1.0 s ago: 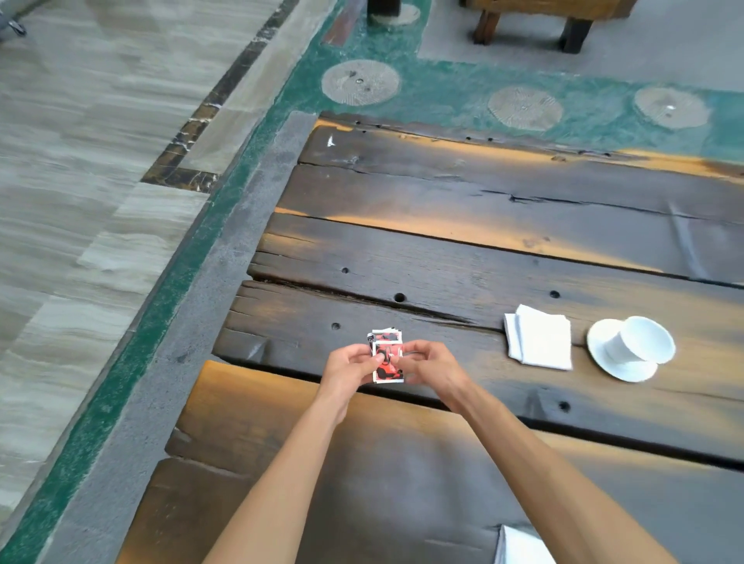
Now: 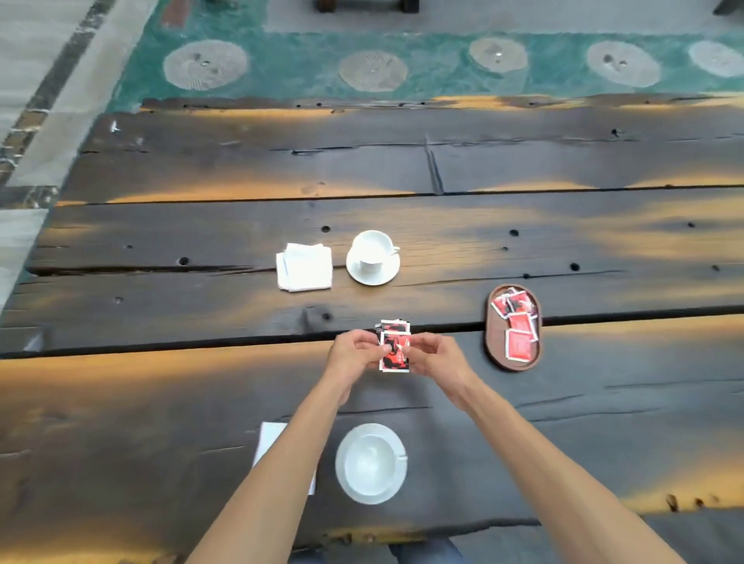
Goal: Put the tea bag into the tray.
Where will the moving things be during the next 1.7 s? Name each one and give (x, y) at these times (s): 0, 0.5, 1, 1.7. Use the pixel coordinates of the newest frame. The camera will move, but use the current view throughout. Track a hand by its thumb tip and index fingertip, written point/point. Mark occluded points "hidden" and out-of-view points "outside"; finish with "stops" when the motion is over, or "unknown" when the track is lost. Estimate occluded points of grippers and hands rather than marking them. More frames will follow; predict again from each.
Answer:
red and black tea bag packets: (394, 347) (506, 339) (504, 333) (513, 332)
left hand: (389, 351)/(381, 345) (497, 338)/(493, 333) (486, 325)/(494, 325) (466, 317)/(473, 317)
right hand: (402, 351)/(398, 346) (514, 341)/(515, 341) (521, 334)/(525, 332) (541, 337)/(540, 338)

